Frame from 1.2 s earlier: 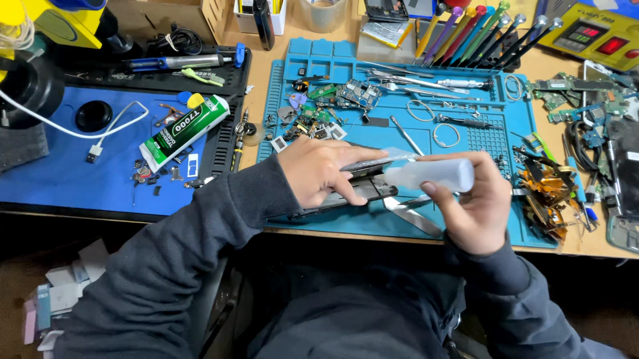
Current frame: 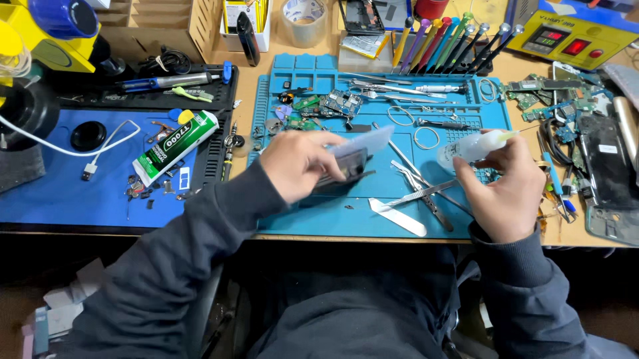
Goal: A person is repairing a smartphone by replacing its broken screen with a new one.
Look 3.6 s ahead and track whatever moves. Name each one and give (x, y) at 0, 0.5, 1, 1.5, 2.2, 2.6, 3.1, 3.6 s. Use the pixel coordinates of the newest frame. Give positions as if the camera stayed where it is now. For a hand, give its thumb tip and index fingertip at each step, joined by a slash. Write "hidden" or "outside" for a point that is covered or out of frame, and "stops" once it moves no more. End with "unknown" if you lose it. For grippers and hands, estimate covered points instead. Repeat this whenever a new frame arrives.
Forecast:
translucent plastic squeeze bottle: (473, 150) (454, 146) (445, 145) (439, 147) stops
phone screen panel with bubble wrap: (351, 156) (368, 169) (360, 163) (350, 156) (336, 141) (290, 108) (284, 154) (286, 170)
opened smartphone body: (332, 186) (347, 202) (341, 203) (323, 213) stops
left hand: (318, 166)/(341, 175) (338, 200)/(347, 224) (325, 183)/(343, 199) (331, 168)/(353, 142) (320, 157)/(316, 137) (285, 125)/(276, 100) (288, 154)/(282, 119) (266, 153)/(257, 122)
right hand: (460, 158)/(484, 138) (444, 160)/(472, 134) (437, 158)/(459, 136) (417, 190)/(430, 177) (348, 253)/(345, 218) (336, 254)/(336, 218) (350, 253)/(348, 227) (398, 313)/(402, 285)

